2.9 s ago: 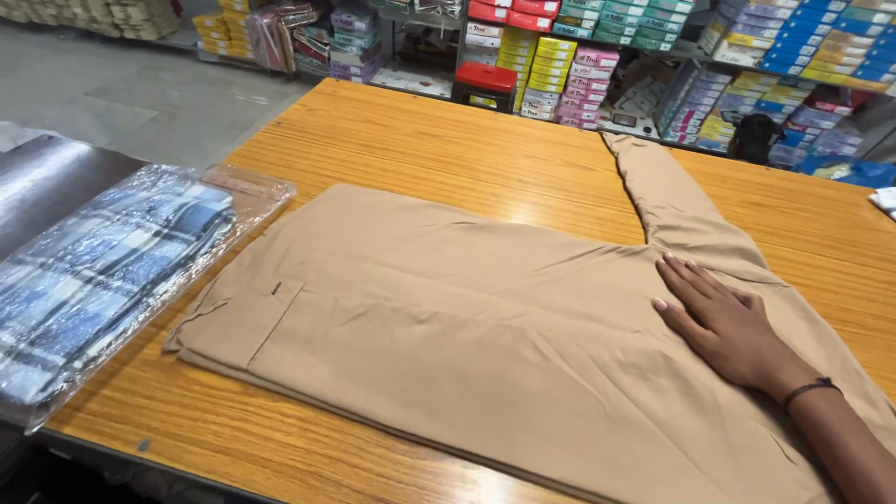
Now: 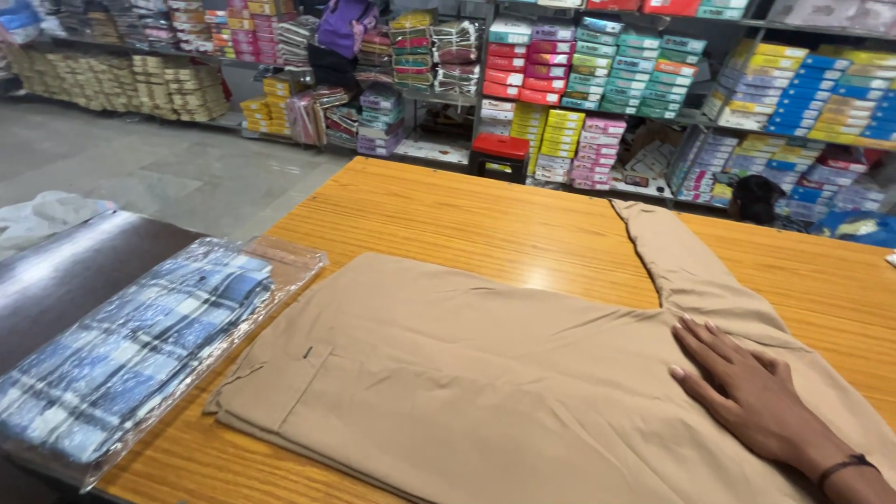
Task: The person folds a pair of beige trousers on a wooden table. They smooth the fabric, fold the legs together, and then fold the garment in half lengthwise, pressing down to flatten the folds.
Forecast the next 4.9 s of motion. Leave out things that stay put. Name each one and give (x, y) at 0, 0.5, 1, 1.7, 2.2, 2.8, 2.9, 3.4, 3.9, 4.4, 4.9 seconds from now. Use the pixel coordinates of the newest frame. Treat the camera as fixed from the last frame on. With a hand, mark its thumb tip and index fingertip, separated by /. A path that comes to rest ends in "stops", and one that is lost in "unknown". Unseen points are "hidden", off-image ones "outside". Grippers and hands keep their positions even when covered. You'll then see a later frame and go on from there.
right hand: (683, 378)/(678, 326) (688, 380)/(680, 328) (705, 370)/(715, 326) (704, 360)/(712, 318) (657, 482)/(643, 400) outside/(814, 431) outside/(820, 435) (835, 432)/(835, 424) (770, 389)/(765, 343) (775, 390)/(773, 342) (777, 392)/(771, 341)

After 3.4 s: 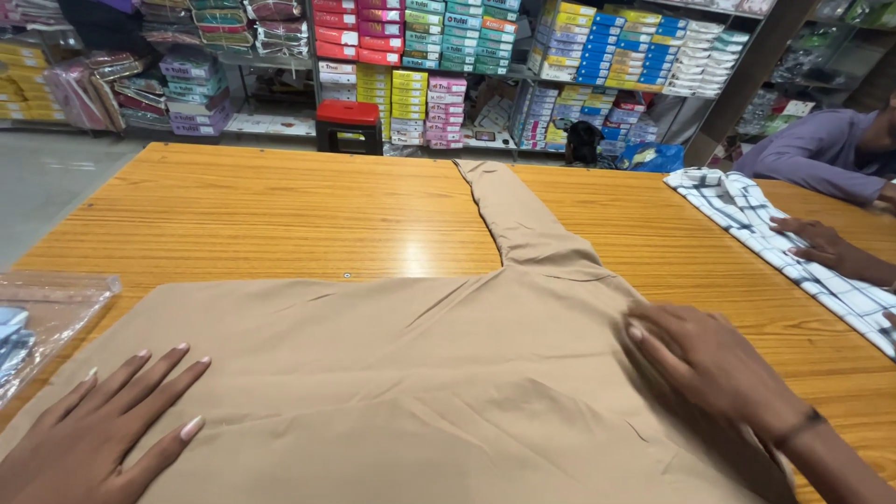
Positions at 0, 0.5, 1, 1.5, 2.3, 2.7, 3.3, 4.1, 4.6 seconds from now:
beige garment: (409, 388) (417, 382) (418, 377) stops
left hand: (196, 429)/(197, 361) (204, 388)/(197, 338) (244, 332)/(248, 280) stops
right hand: (641, 338)/(641, 330) (597, 313)/(590, 274) stops

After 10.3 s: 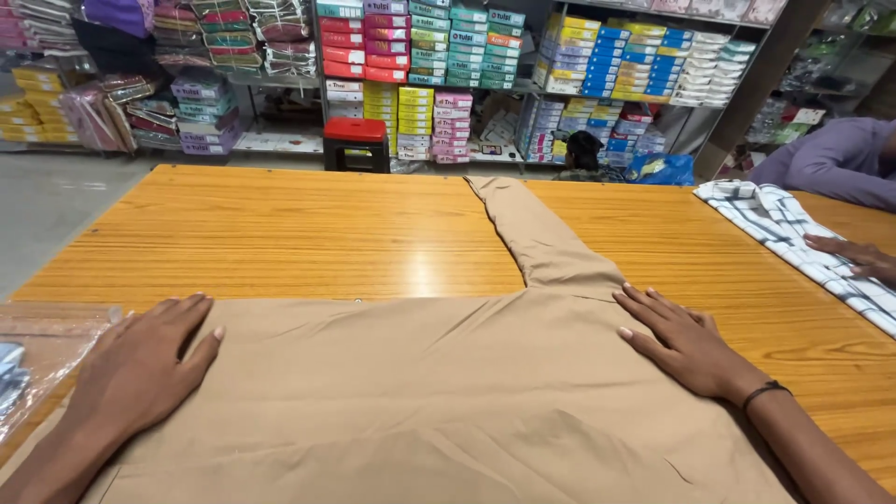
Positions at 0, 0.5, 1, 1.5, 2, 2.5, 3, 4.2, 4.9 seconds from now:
left hand: (219, 339)/(207, 297) (203, 315)/(190, 289) (178, 302)/(165, 297) (172, 298)/(163, 291) (162, 292)/(162, 290) (186, 308)/(191, 275) (240, 344)/(229, 292) (227, 340)/(225, 288) (213, 338)/(208, 294)
right hand: (627, 338)/(620, 295) (628, 336)/(620, 294) (629, 337)/(620, 295) (628, 338)/(620, 295) (629, 337)/(620, 295) (629, 338)/(620, 295) (630, 338)/(621, 294) (576, 314)/(573, 272) (573, 317)/(571, 276)

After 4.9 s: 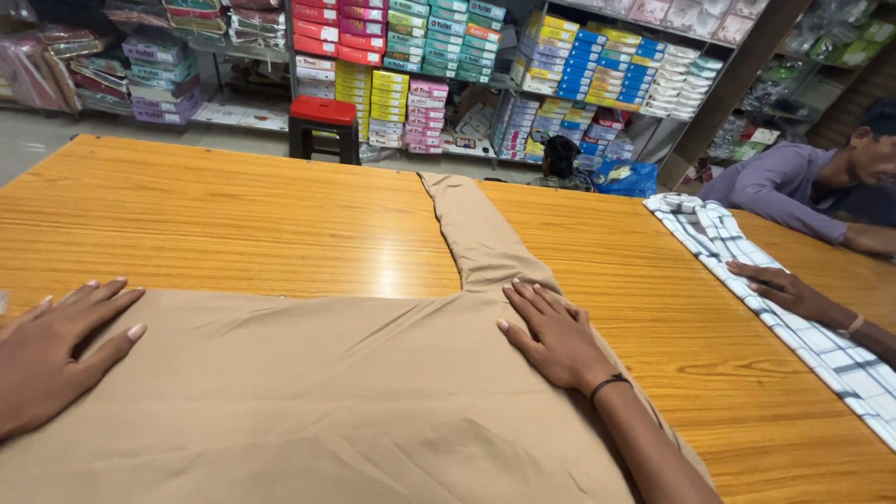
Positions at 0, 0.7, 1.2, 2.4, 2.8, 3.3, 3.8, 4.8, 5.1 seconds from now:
left hand: (138, 335)/(135, 288) (119, 336)/(119, 290) (133, 334)/(119, 289) (202, 372)/(196, 314) (203, 369)/(194, 311) (195, 361)/(183, 306) (178, 351)/(161, 300) stops
right hand: (505, 328)/(509, 287) (499, 322)/(504, 282) (500, 321)/(504, 282) (453, 347)/(455, 295) (454, 346)/(455, 295) (454, 348)/(460, 295) (471, 336)/(479, 291) (482, 330)/(497, 291) (484, 331)/(497, 291)

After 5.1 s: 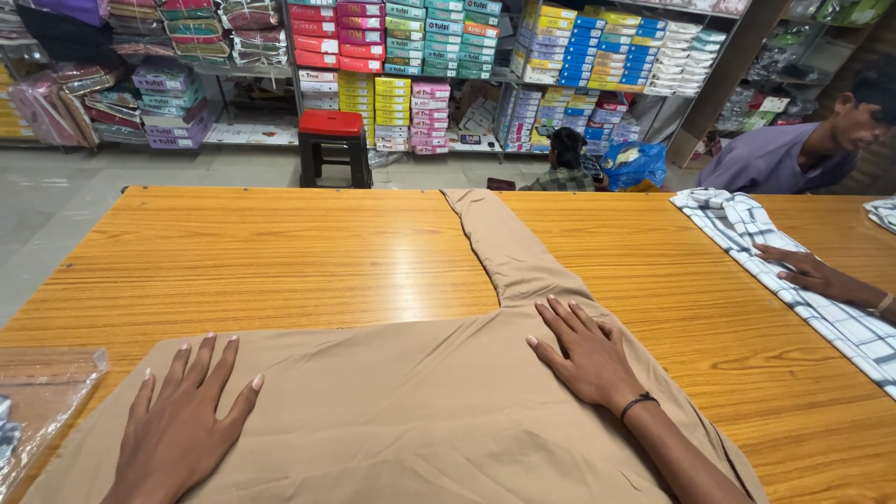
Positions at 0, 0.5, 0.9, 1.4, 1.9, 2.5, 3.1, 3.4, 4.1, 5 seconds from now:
beige garment: (427, 417) (428, 417) (429, 416) (430, 416) (416, 414) (406, 445) (411, 451) (414, 472) (421, 456) (412, 460)
right hand: (533, 345)/(540, 303) (533, 345)/(540, 303) (534, 346)/(541, 303) (536, 345)/(542, 303) (590, 317)/(606, 295) outside/(472, 467) outside/(624, 459) outside/(628, 476) (551, 458)/(552, 437) (544, 450)/(526, 441)

